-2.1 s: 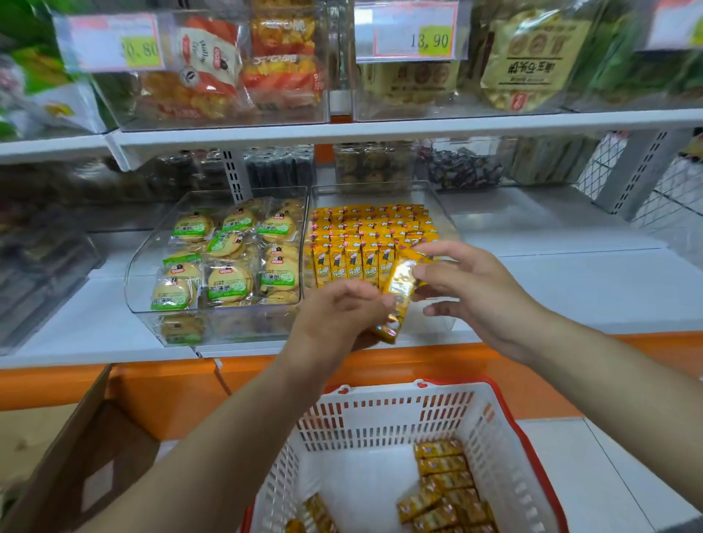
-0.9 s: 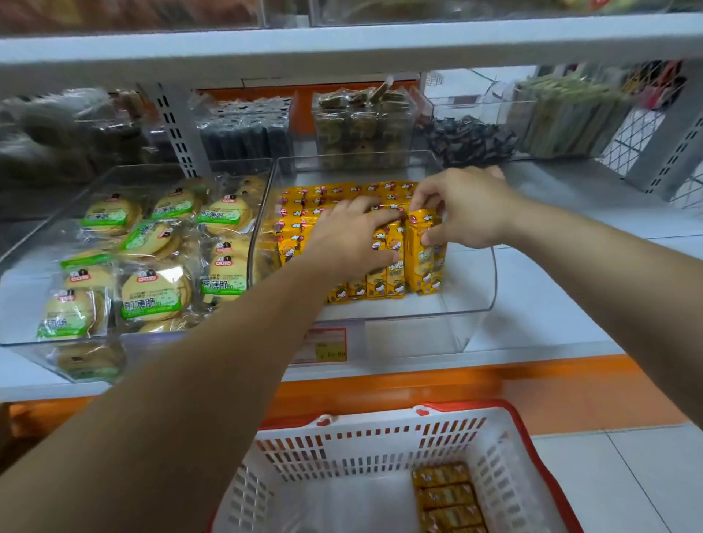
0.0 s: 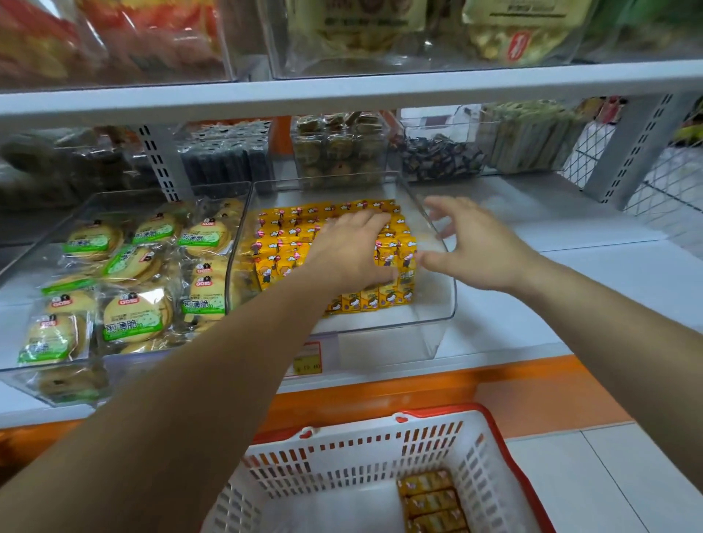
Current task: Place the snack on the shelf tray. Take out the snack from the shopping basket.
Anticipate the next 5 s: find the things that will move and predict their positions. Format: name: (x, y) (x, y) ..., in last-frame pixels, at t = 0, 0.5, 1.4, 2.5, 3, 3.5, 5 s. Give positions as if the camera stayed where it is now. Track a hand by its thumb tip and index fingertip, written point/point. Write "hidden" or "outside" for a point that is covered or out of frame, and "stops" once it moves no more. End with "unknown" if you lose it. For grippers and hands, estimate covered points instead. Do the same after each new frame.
yellow snack packet: hidden hidden hidden hidden hidden (395, 515) (349, 386)
yellow snack packet: hidden hidden hidden hidden hidden (374, 511) (241, 372)
yellow snack packet: hidden hidden hidden (396, 501) (375, 508) (362, 504) (193, 368)
yellow snack packet: hidden hidden hidden hidden (362, 514) (352, 513) (155, 396)
left hand: (398, 270)/(389, 209) (414, 265)/(398, 213) outside/(378, 532) (394, 516)/(379, 494) (382, 532)/(355, 496) (380, 528)/(356, 510) (246, 375)/(232, 350)
right hand: (413, 258)/(421, 202) (416, 259)/(424, 207) (422, 512)/(417, 502) (403, 518)/(397, 480) (401, 513)/(390, 484) (389, 522)/(400, 500) (336, 375)/(321, 318)

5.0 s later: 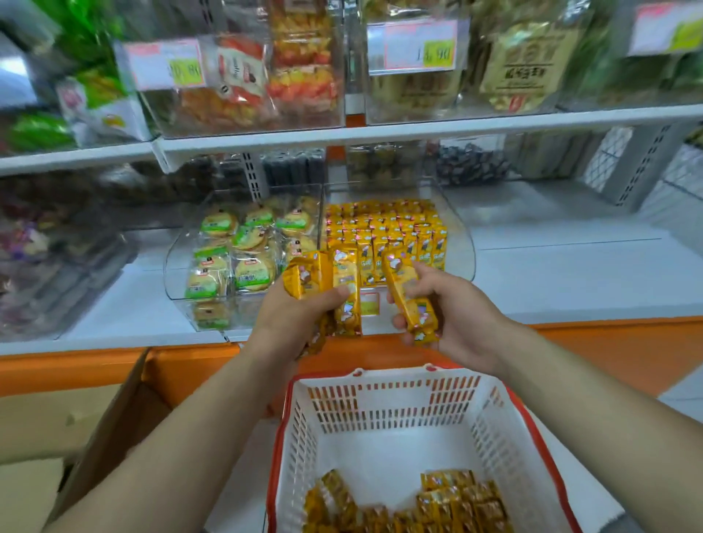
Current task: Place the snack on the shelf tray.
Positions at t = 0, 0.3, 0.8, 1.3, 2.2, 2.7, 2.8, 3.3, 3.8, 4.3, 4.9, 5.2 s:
yellow snack packet: (410, 295) (379, 269) (344, 261) (338, 262) (334, 263) stops
yellow snack packet: (346, 290) (311, 278) (292, 275) (294, 273) (363, 259) (362, 266) (371, 254) (357, 269) (354, 268) (351, 264) (346, 259) (346, 259)
yellow snack packet: (321, 286) (284, 269) (260, 266) (262, 261) (299, 267) (293, 270) (286, 269) (279, 272) (292, 272) (334, 279) (366, 289) (368, 296)
yellow snack packet: (302, 299) (269, 284) (249, 283) (252, 279) (280, 279) (273, 280) (266, 280) (261, 284) (272, 285) (310, 292) stops
left hand: (350, 290)/(340, 279) (313, 278)/(299, 264) (290, 274)/(274, 261) (292, 267)/(277, 256) (316, 256)/(310, 260) (308, 265)/(302, 259) (299, 268)/(297, 262) (289, 268)/(291, 262) (298, 266)/(299, 263) (347, 277)/(347, 279) (345, 274)/(336, 269) (335, 269)/(322, 267)
right hand: (400, 293)/(389, 265) (381, 278)/(391, 253) (340, 261)/(339, 236) (336, 253)/(343, 228) (377, 251)/(378, 240) (352, 275)/(354, 232) (359, 256)/(371, 223) (354, 279)/(358, 252) (349, 275)/(355, 249) (350, 247)/(342, 238) (376, 290)/(362, 277) (358, 290)/(349, 266)

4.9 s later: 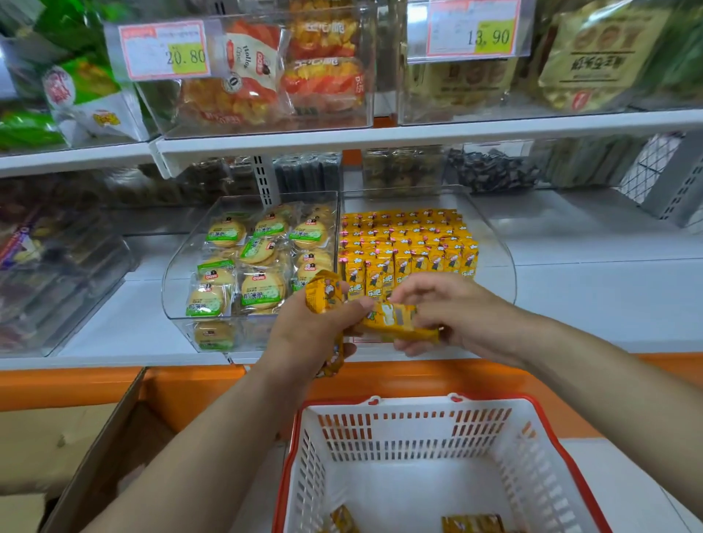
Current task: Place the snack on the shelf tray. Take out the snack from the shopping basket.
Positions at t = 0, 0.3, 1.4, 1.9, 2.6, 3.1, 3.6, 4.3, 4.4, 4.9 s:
yellow snack packet: (395, 321) (399, 332) (387, 285) hidden hidden (390, 284) stops
yellow snack packet: (326, 319) (327, 319) (317, 314) (375, 319) (373, 302) (419, 267) (405, 283) stops
yellow snack packet: hidden hidden hidden hidden hidden hidden hidden outside outside (460, 526)
left hand: (369, 300)/(357, 292) (357, 293)/(341, 288) (333, 289)/(312, 282) (395, 315)/(387, 291) (369, 291)/(362, 275) (356, 305)/(324, 274) (369, 314)/(334, 292) (411, 487)/(398, 465) (417, 513)/(403, 494) outside
right hand: (405, 320)/(389, 304) (385, 322)/(373, 290) (385, 283)/(397, 256) (388, 295)/(378, 285) (380, 294)/(374, 252) (421, 264)/(422, 239) (407, 279)/(413, 248) (461, 453)/(459, 444) (463, 479)/(462, 471) outside/(462, 509)

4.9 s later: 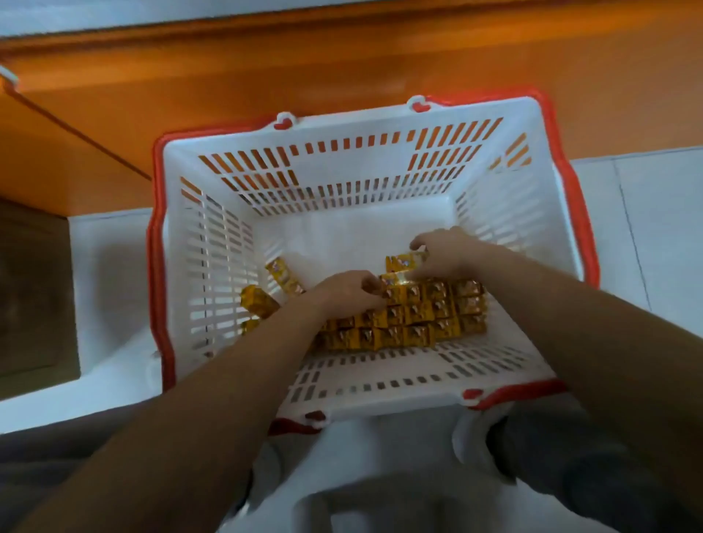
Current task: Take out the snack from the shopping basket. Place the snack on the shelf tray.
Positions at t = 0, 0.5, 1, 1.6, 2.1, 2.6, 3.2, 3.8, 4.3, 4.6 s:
yellow snack packet: (406, 262) (407, 250) (409, 217) (424, 157) hidden hidden hidden hidden hidden outside
yellow snack packet: (402, 279) (404, 271) (401, 239) (391, 182) hidden hidden hidden hidden hidden hidden
yellow snack packet: hidden hidden hidden (352, 196) outside hidden hidden hidden hidden outside
yellow snack packet: hidden hidden hidden (338, 192) outside hidden hidden hidden hidden hidden
left hand: (388, 300)/(381, 287) (388, 300)/(383, 290) (412, 299)/(397, 278) (362, 164)/(350, 185) outside unknown
right hand: (400, 275)/(411, 246) (406, 269)/(416, 250) (400, 236)/(411, 228) (393, 190)/(402, 160) unknown

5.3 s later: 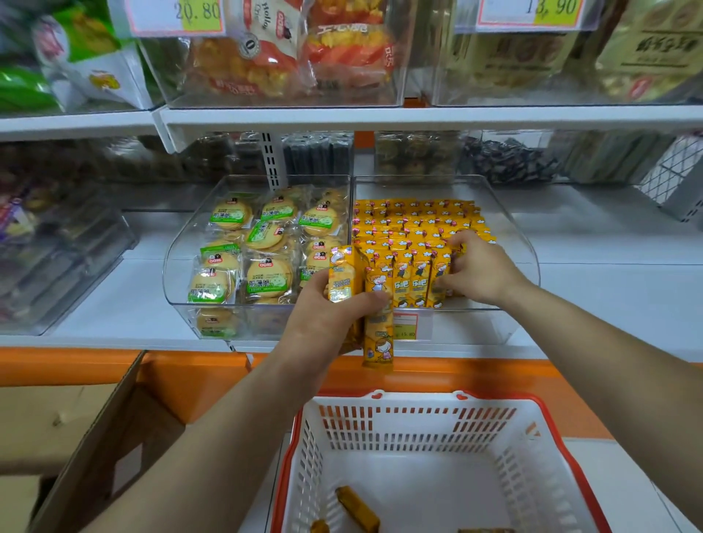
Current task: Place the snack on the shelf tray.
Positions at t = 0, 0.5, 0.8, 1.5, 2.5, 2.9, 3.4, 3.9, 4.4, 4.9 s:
yellow snack packet: (378, 321) (421, 335) (449, 334) (461, 269) (467, 280) (467, 280) (467, 280) (467, 280) (467, 280) hidden
yellow snack packet: (357, 297) (388, 312) (392, 317) (379, 312) (455, 351) (450, 336) (466, 347) (498, 263) (483, 276) hidden
yellow snack packet: (343, 295) (372, 309) (364, 316) (352, 311) (422, 356) (383, 331) (385, 325) (398, 316) (409, 308) (448, 333)
left hand: (384, 295)/(364, 275) (421, 309)/(409, 294) (402, 310)/(399, 298) (382, 304)/(384, 296) (469, 361)/(452, 342) (428, 315)/(427, 316) (422, 310)/(414, 307) (421, 310)/(415, 303) (431, 308)/(418, 280) (470, 333)/(444, 317)
right hand: (434, 284)/(445, 249) (412, 351)/(426, 257) (442, 346)/(441, 283) (462, 272)/(464, 249) (460, 324)/(457, 300) (464, 342)/(466, 329) (459, 348)/(444, 295) (494, 264)/(501, 235) (493, 264)/(488, 243) (469, 299)/(456, 281)

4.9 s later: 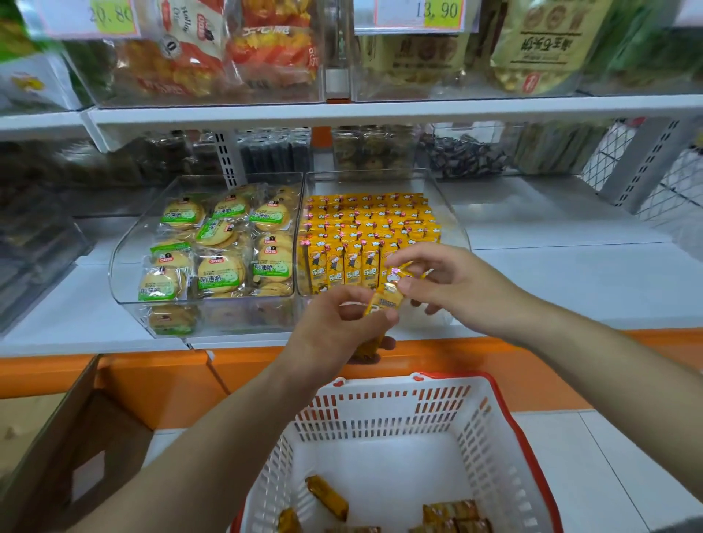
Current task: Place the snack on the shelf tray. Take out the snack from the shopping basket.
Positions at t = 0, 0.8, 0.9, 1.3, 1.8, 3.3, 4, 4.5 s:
yellow snack packet: (380, 311) (425, 295) (448, 266) (435, 247) (425, 246) hidden hidden hidden
bunch of yellow snack packets: hidden hidden hidden hidden hidden (337, 513) (362, 531) (359, 485)
bunch of yellow snack packets: hidden hidden hidden hidden hidden (437, 520) (416, 524) (410, 483)
left hand: (397, 310)/(380, 298) (431, 281)/(419, 264) (409, 254)/(411, 245) (408, 255)/(405, 235) (405, 252)/(397, 238) (343, 505)/(341, 473) (372, 532)/(358, 524) (372, 492)/(354, 494)
right hand: (396, 279)/(383, 262) (436, 279)/(431, 254) (461, 263)/(459, 237) (444, 227)/(438, 207) (424, 239)/(416, 215) (419, 497)/(423, 482) outside/(422, 513) (406, 494)/(411, 478)

